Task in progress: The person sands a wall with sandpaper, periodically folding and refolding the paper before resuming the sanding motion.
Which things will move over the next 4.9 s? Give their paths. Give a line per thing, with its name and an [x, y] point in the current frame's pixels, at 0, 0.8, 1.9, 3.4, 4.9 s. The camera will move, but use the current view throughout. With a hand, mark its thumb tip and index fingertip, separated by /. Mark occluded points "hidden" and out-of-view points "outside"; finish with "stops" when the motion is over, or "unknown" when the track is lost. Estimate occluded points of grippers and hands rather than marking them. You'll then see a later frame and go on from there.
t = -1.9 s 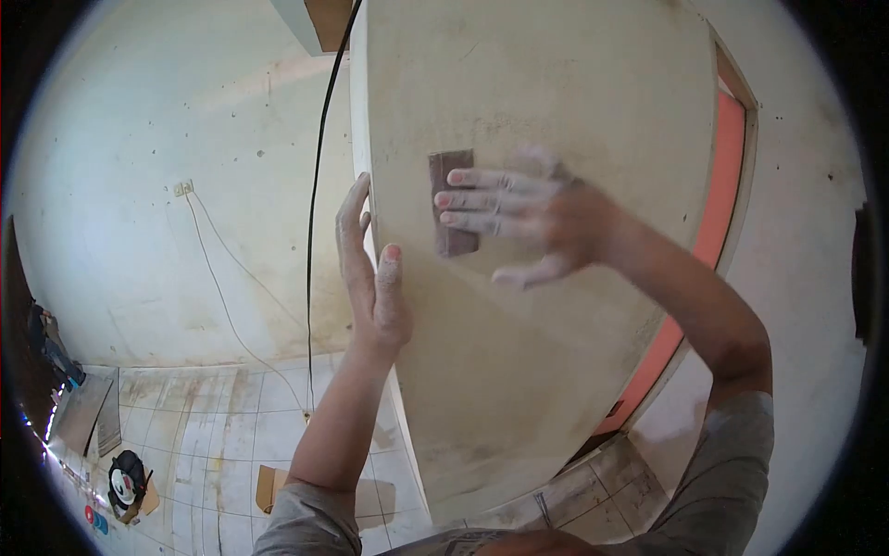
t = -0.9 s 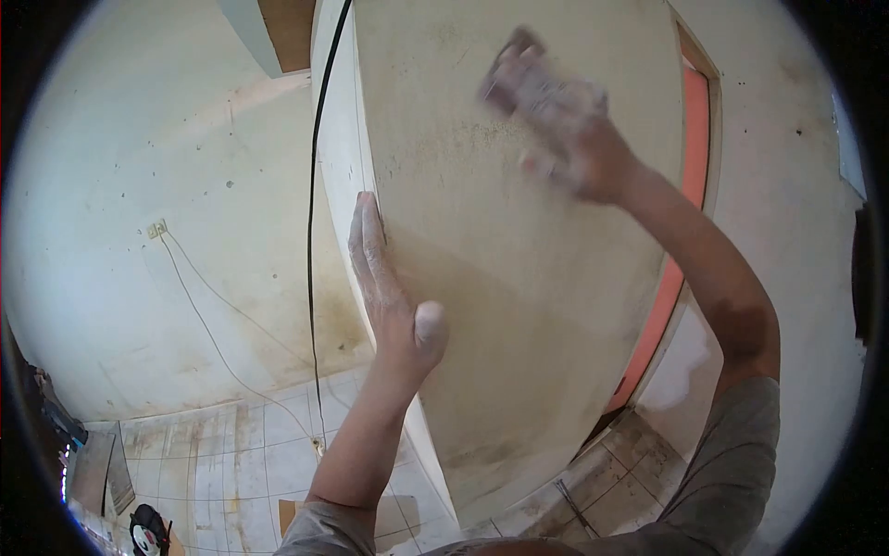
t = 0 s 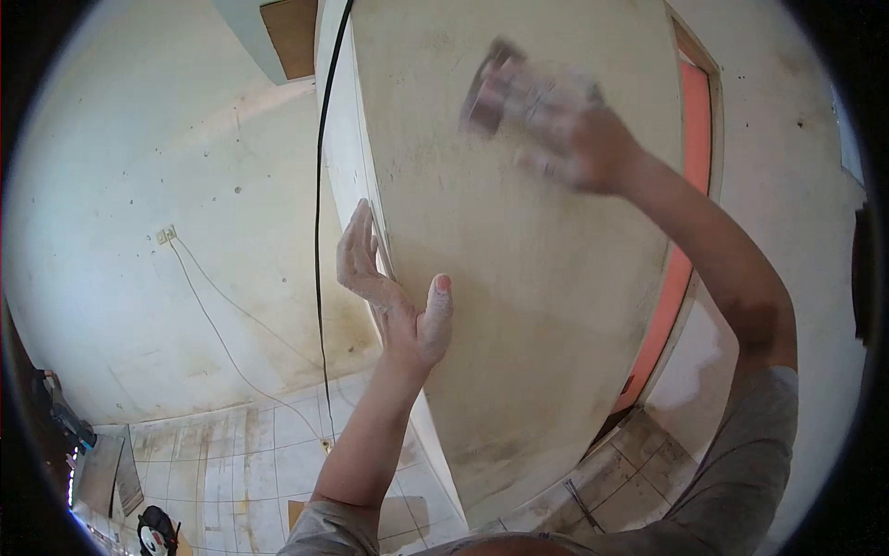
brown sandpaper sheet: [490, 89] [511, 47] [522, 60] [487, 38] [525, 227]
left hand: [449, 271]/[346, 222] [425, 266]/[351, 216] [435, 267]/[358, 217] [435, 297]/[359, 233] [434, 318]/[357, 250]
right hand: [522, 160]/[492, 95] [499, 121]/[502, 42] [531, 123]/[513, 64] [473, 115]/[476, 33] [522, 297]/[514, 233]

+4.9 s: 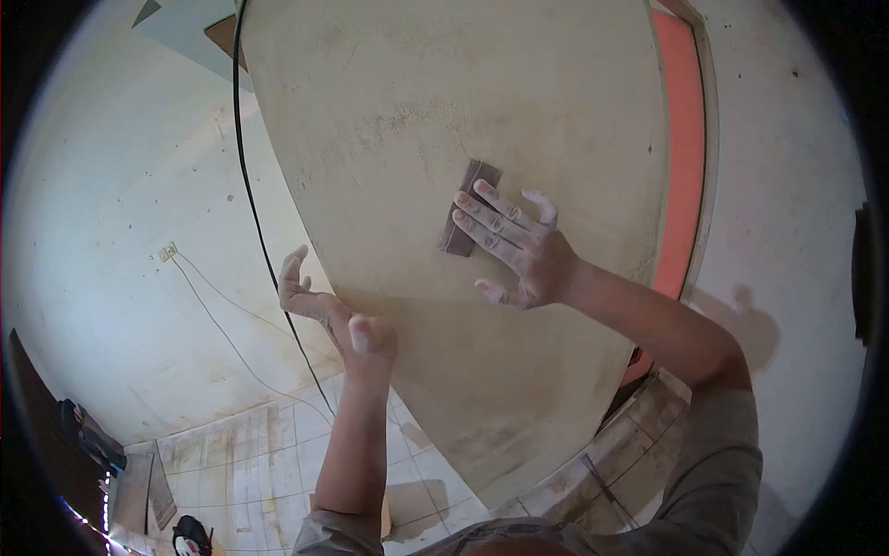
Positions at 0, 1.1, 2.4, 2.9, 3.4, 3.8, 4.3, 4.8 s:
brown sandpaper sheet: [469, 207] [516, 386] [406, 314] [484, 417] [534, 414] [565, 341] [528, 102] [426, 38]
left hand: [351, 321]/[298, 255] [348, 315]/[303, 261] [365, 461]/[376, 445] [385, 488]/[398, 482] [433, 478]/[443, 479] [479, 454]/[483, 448] [366, 270]/[298, 214] [371, 208]/[272, 163]
right hand: [478, 282]/[456, 216] [502, 401]/[531, 382] [384, 368]/[404, 310] [453, 436]/[494, 412] [525, 412]/[542, 401] [541, 367]/[570, 340] [520, 166]/[513, 99] [452, 115]/[412, 41]

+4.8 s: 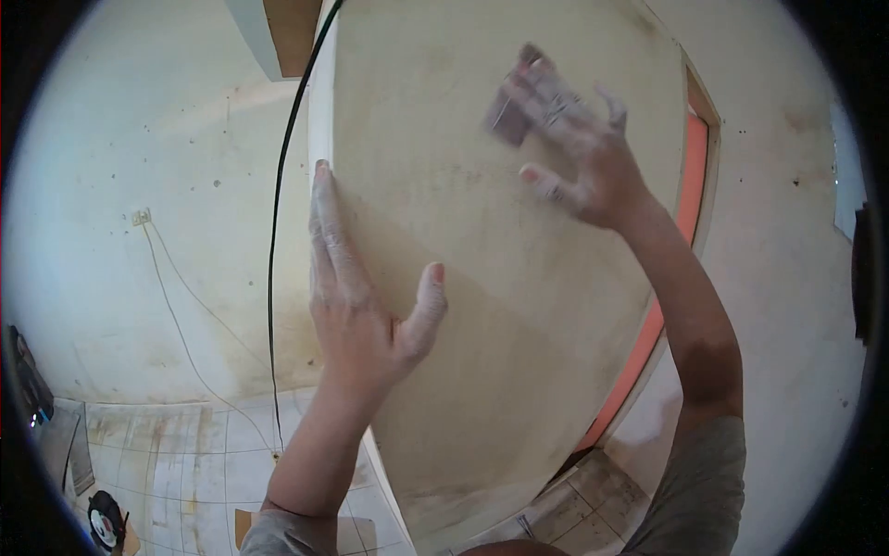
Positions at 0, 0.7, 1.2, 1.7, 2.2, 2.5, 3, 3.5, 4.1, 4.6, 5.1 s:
brown sandpaper sheet: [517, 97] [423, 93] [473, 35] [421, 182] [380, 168] [423, 172] [437, 82] [494, 16] [466, 107] [444, 275] [481, 145]
left hand: [423, 267]/[321, 178] [411, 285]/[322, 179] [405, 283]/[322, 177] [383, 286]/[308, 182] [376, 287]/[312, 186] [383, 288]/[316, 178] [385, 286]/[311, 180] [399, 280]/[314, 186] [393, 290]/[293, 188] [398, 275]/[311, 193] [404, 286]/[317, 196]
right hand: [514, 184]/[503, 96] [444, 198]/[413, 96] [461, 124]/[482, 23] [458, 264]/[406, 189] [408, 280]/[354, 182] [482, 231]/[409, 187] [462, 172]/[424, 81] [512, 84]/[492, 8] [502, 201]/[467, 128] [503, 351]/[443, 295] [496, 248]/[468, 155]

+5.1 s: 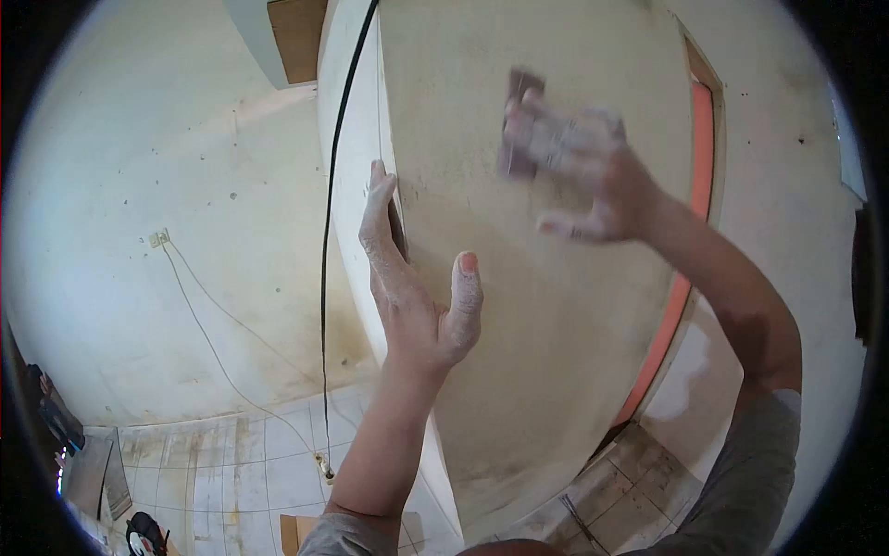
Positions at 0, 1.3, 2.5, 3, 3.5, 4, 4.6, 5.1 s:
brown sandpaper sheet: [521, 124] [544, 67] [560, 115] [558, 253] [554, 245] [513, 169] [521, 217] [524, 43]
left hand: [475, 252]/[381, 177] [527, 275]/[360, 170] [539, 296]/[370, 162] [496, 317]/[371, 170] [514, 336]/[385, 170] [513, 358]/[318, 186] [525, 383]/[343, 193] [485, 344]/[370, 192]
right hand: [542, 216]/[511, 133] [542, 126]/[539, 60] [559, 171]/[556, 108] [551, 309]/[557, 252] [538, 301]/[555, 237] [496, 241]/[506, 162] [503, 283]/[522, 208] [533, 51]/[551, 23]

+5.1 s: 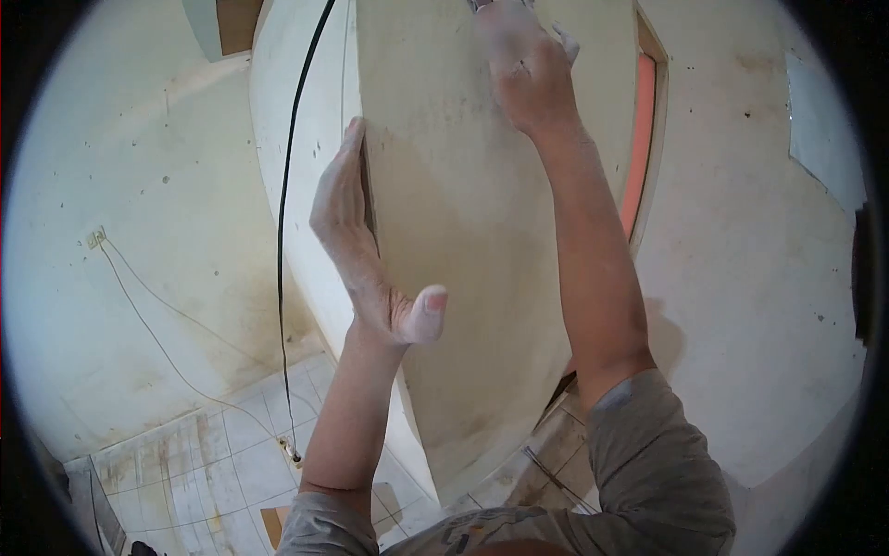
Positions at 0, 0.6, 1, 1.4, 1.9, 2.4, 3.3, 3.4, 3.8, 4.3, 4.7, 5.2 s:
brown sandpaper sheet: [486, 6] [527, 236] [543, 133] [477, 382] [510, 414] [598, 500] [593, 445] [586, 438] [567, 407] [611, 341] [619, 322] [598, 354]
pink door: [636, 181] [636, 181] [636, 181] [636, 181] [636, 181] [636, 181] [636, 181] [636, 181] [636, 181] [636, 181] [602, 241] [573, 221]
left hand: [467, 282]/[338, 141] [387, 388]/[344, 325] [384, 501]/[387, 478] [439, 518]/[469, 505] outside/[473, 551] [589, 495]/[592, 494] [599, 450]/[604, 436] [578, 441]/[584, 432] [564, 406]/[565, 400] [613, 342]/[609, 337] [619, 321]/[609, 318] [595, 347]/[582, 350]
right hand: [496, 13]/outside [519, 263]/[537, 223] [545, 179]/[546, 126] [473, 411]/[477, 377] [508, 429]/[515, 420] [607, 491]/[602, 486] [604, 445]/[603, 427] [598, 433]/[597, 416] [582, 390]/[584, 382] [612, 328]/[610, 333] [592, 244]/[592, 236] [597, 278]/[589, 277]

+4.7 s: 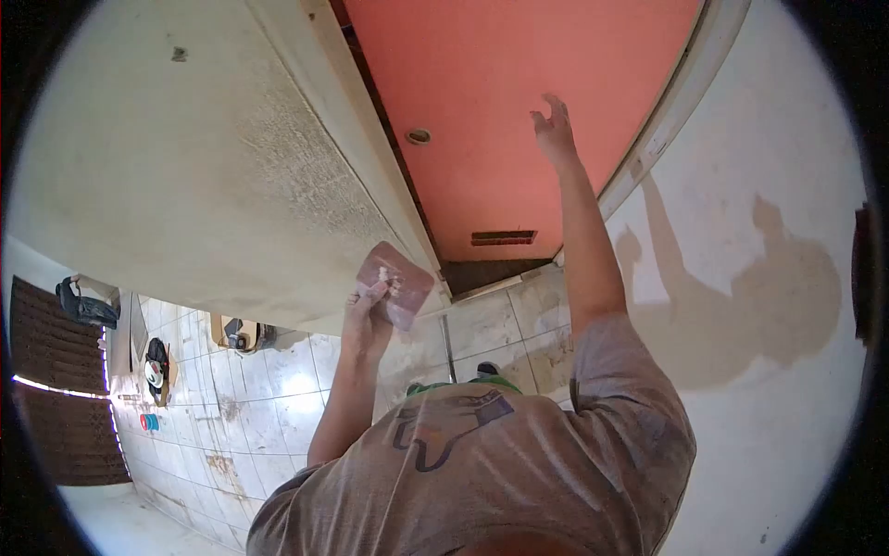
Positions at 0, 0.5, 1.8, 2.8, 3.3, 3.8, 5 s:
brown sandpaper sheet: [394, 284] [365, 302] [260, 172] [238, 133] [298, 182] [326, 226] [384, 306]
pink door: [514, 111] [587, 30] stops
left hand: [382, 285]/[383, 267] [347, 294]/[349, 283] [289, 188]/[267, 155] [285, 130]/[222, 142] [334, 180]/[287, 177] [353, 231]/[318, 215] [356, 307]/[377, 297]
right hand: [534, 110]/[546, 96] [512, 170]/[508, 161] [407, 355]/[399, 343] [497, 309]/[478, 297] [486, 301]/[473, 291] [431, 334]/[421, 328] [389, 329]/[382, 309]

